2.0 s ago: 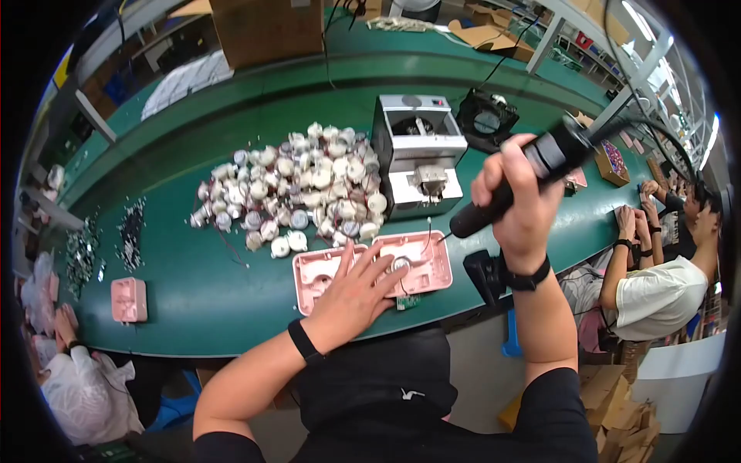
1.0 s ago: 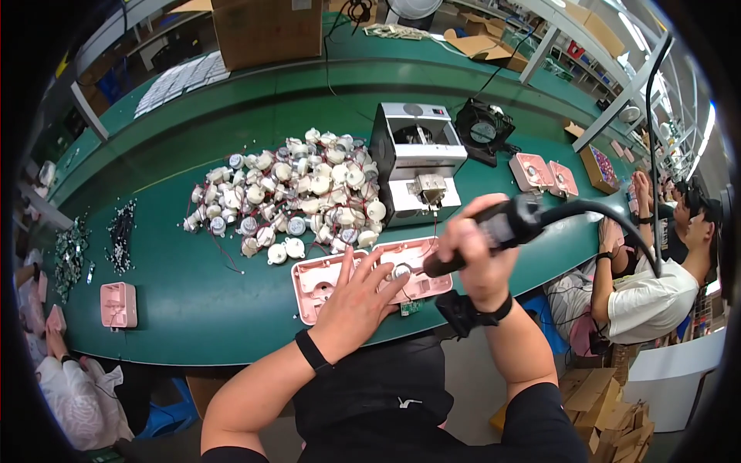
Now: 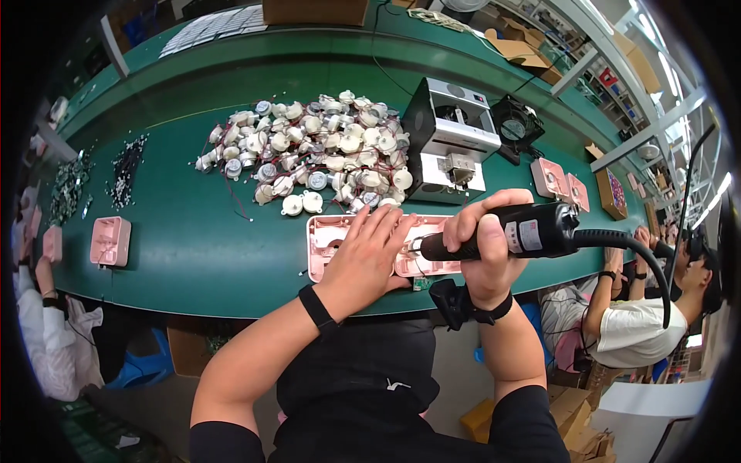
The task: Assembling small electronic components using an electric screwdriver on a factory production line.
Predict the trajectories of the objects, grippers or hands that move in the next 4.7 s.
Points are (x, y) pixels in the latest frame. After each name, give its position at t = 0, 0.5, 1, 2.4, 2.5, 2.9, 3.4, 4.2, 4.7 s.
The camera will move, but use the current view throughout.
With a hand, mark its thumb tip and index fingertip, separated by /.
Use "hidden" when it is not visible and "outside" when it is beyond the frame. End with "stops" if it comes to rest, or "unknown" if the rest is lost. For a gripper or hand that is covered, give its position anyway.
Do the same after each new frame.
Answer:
black electric screwdriver: (500, 235) (482, 215) (549, 132) (542, 310) (533, 314) (522, 320) (440, 272) (451, 288) (466, 290)
small white motor with wires: (292, 205) (292, 205) (292, 205) (265, 175) (238, 155) (228, 165) (342, 287) (350, 334) (333, 306)
left hand: (405, 281)/(412, 215) (412, 282)/(416, 214) (357, 253)/(328, 204) (278, 193)/(271, 171) (246, 165)/(246, 147) (210, 162)/(221, 134) (345, 299)/(352, 254) (360, 347)/(367, 318) (329, 321)/(341, 291)
right hand: (489, 220)/(495, 202) (459, 196)/(467, 187) (549, 102)/(545, 111) (541, 317)/(536, 273) (526, 321)/(526, 280) (506, 326)/(508, 288) (391, 300)/(381, 279) (401, 318)/(400, 308) (411, 326)/(409, 308)

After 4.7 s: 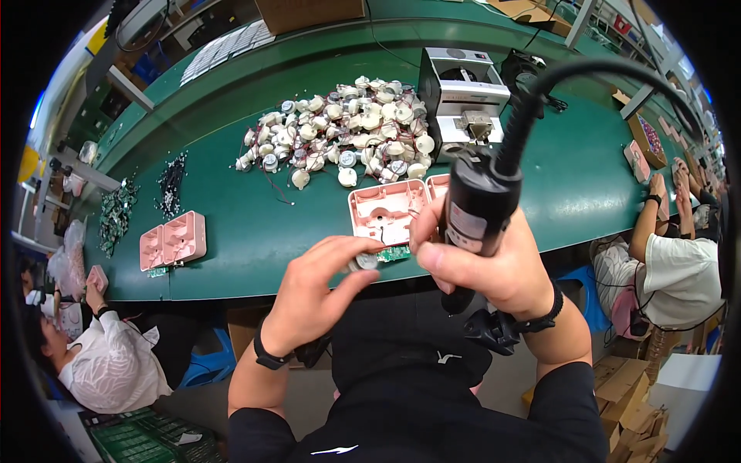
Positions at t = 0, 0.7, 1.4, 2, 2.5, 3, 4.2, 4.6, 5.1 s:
black electric screwdriver: (475, 220) (555, 206) (418, 162) (439, 160) (544, 82) (441, 129) (457, 243) (453, 245) (381, 199)
small white motor with wires: (366, 262) (381, 224) (379, 217) (384, 216) (382, 220) stops
left hand: (366, 279)/(373, 247) (376, 234)/(387, 217) (377, 232)/(385, 210) (379, 231)/(386, 211) (382, 234)/(350, 191) (388, 226)/(356, 188) (393, 274)/(386, 263) (391, 277)/(384, 268) (384, 240)/(347, 199)
right hand: (424, 258)/(424, 244) (537, 207)/(522, 187) (392, 170)/(424, 147) (398, 164)/(411, 146) (534, 51)/(529, 58) (447, 98)/(439, 89) (516, 299)/(490, 190) (496, 258)/(480, 193) (368, 207)/(391, 164)

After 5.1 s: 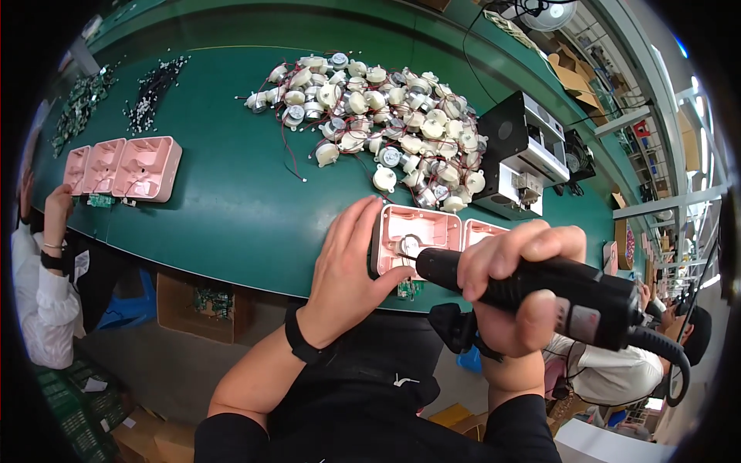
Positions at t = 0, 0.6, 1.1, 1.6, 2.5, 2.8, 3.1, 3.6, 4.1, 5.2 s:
black electric screwdriver: (530, 289) (487, 246) (597, 274) (523, 307) (596, 290) (595, 297) (579, 270) (562, 247) (566, 252) (566, 254)
pink plastic housing: (486, 238) (486, 238) (486, 238) (508, 257) (589, 247) stops
pink plastic housing: (419, 241) (420, 240) (416, 242) (446, 249) (572, 238) stops
pink plastic housing: (147, 168) (147, 168) (147, 168) (147, 168) (147, 168) (147, 168) (254, 204) (446, 259) (494, 262) (494, 262)
pink plastic housing: (104, 167) (104, 167) (104, 167) (104, 167) (104, 167) (104, 167) (175, 192) (353, 230) (409, 236) (409, 236)
small white motor with wires: (410, 245) (406, 244) (403, 243) (439, 251) (579, 240) (579, 240) hidden hidden hidden hidden
small white motor with wires: hidden hidden hidden hidden (256, 100) (256, 100) (256, 100) (256, 100) (256, 100) (446, 271)
left hand: (402, 266)/(382, 207) (402, 254)/(390, 196) (384, 266)/(362, 214) (413, 281)/(405, 234) (536, 280)/(540, 235) (237, 198)/(216, 167) (212, 211)/(200, 202) (390, 258)/(379, 251) (252, 115)/(243, 94) (436, 275)/(458, 259)
right hand: (540, 308)/(535, 243) (453, 247)/(470, 210) (597, 249)/(594, 240) (515, 287)/(518, 282) (600, 268)/(596, 272) (602, 280)/(600, 275) (585, 248)/(585, 241) (564, 226)/(566, 221) (578, 235)/(572, 231) (560, 232)/(562, 230)

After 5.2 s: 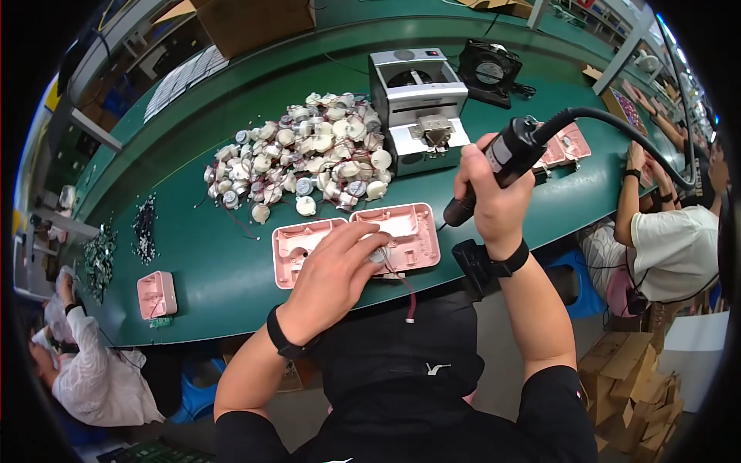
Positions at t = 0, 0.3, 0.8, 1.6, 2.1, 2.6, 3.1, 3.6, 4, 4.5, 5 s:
black electric screwdriver: (494, 170) (496, 176) (509, 71) (486, 166) (473, 161) (453, 162) (501, 68) (468, 156) (427, 174) (455, 174) (492, 66)
pink plastic housing: (396, 237) (396, 237) (396, 237) (396, 237) (396, 237) (396, 237) (396, 237) (396, 237) (396, 237) (396, 237) (445, 217)
pink plastic housing: (310, 251) (310, 251) (310, 251) (310, 251) (310, 251) (310, 251) (310, 251) (310, 251) (310, 251) (310, 251) (367, 242)
small white motor with wires: (377, 256) (383, 244) (390, 234) (399, 229) (397, 229) (397, 227) (394, 228) (394, 228) (394, 228) (394, 228) (434, 222)
left hand: (375, 263)/(385, 239) (379, 255)/(389, 234) (388, 247)/(387, 226) (398, 241)/(398, 221) (397, 239)/(396, 218) (397, 240)/(395, 215) (381, 282)/(372, 206) (394, 265)/(378, 204) (397, 267)/(378, 211) (399, 269)/(381, 214) (439, 261)/(417, 201)
right hand: (467, 154)/(474, 150) (466, 160)/(473, 159) (486, 35)/(486, 45) (454, 146)/(456, 135) (451, 140)/(454, 134) (418, 155)/(429, 149) (483, 32)/(480, 41) (448, 131)/(443, 120) (384, 175)/(395, 152) (417, 155)/(427, 137) (472, 32)/(472, 43)

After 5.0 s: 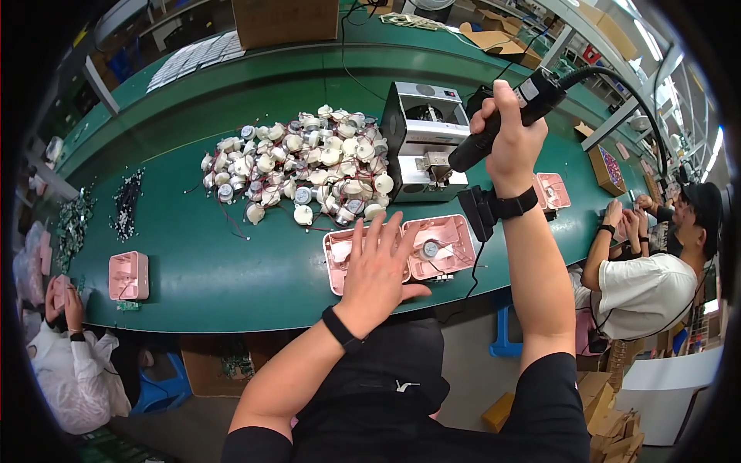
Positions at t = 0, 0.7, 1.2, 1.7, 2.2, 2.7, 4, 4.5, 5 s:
black electric screwdriver: (508, 119) (525, 237) (530, 263) (532, 270) (507, 258) (443, 232) (507, 127) (426, 216) (416, 221)
pink plastic housing: (365, 259) (366, 258) (366, 258) (366, 258) (366, 258) (366, 258) (393, 253) stops
small white motor with wires: (303, 214) (305, 216) (278, 232) (331, 251) (357, 264) (356, 261) (381, 258) hidden hidden
left hand: (423, 286)/(412, 228) (306, 227)/(305, 203) (268, 231)/(281, 222) (332, 260)/(335, 240) (355, 276)/(361, 256) (355, 273)/(357, 245) (380, 266)/(371, 226) stops
right hand: (500, 87)/(495, 96) (534, 221)/(517, 198) (537, 258)/(524, 227) (536, 273)/(529, 227) (517, 259)/(498, 220) (413, 230)/(429, 198) (498, 96)/(494, 103) (395, 212)/(403, 183) (378, 222)/(394, 198)

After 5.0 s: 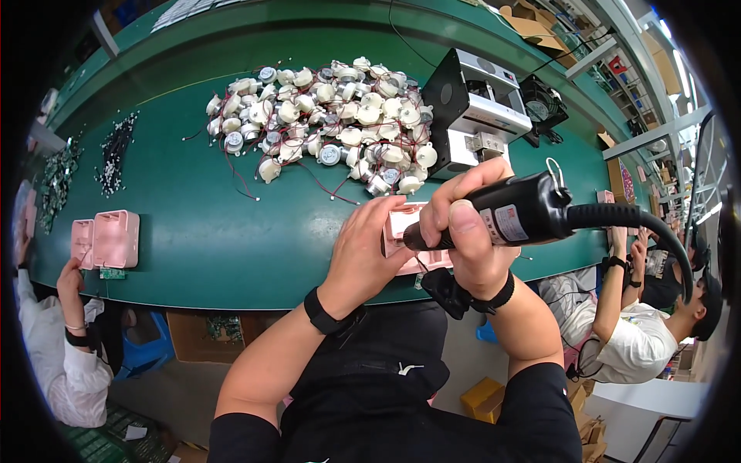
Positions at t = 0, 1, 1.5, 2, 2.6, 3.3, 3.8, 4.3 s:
black electric screwdriver: (489, 215) (281, 224) (280, 238) (288, 234) (548, 280) (546, 248) (551, 242) (548, 241)
pink plastic housing: hidden (497, 232) (559, 214) (587, 179) stops
pink plastic housing: (419, 237) (412, 232) (510, 200) (559, 167) stops
pink plastic housing: (116, 238) (116, 238) (116, 238) (116, 238) (116, 238) (237, 244) (421, 237) (423, 233)
pink plastic housing: (83, 243) (83, 243) (83, 243) (83, 243) (83, 243) (162, 241) (322, 228) (322, 228)
small white motor with wires: hidden (397, 237) (506, 199) (559, 167) stops
left hand: (411, 248)/(402, 200) (320, 258)/(311, 256) (317, 263)/(307, 268) (326, 266)/(315, 271) (228, 249)/(209, 228) (194, 251)/(188, 249) (378, 240)/(360, 237) (236, 150)/(223, 137)
right hand: (447, 209)/(463, 183) (454, 242)/(473, 240) (542, 212)/(546, 214) (545, 199)/(550, 200) (565, 267)/(555, 243) (546, 231)/(553, 217) (554, 222)/(556, 213) (551, 222)/(552, 213)

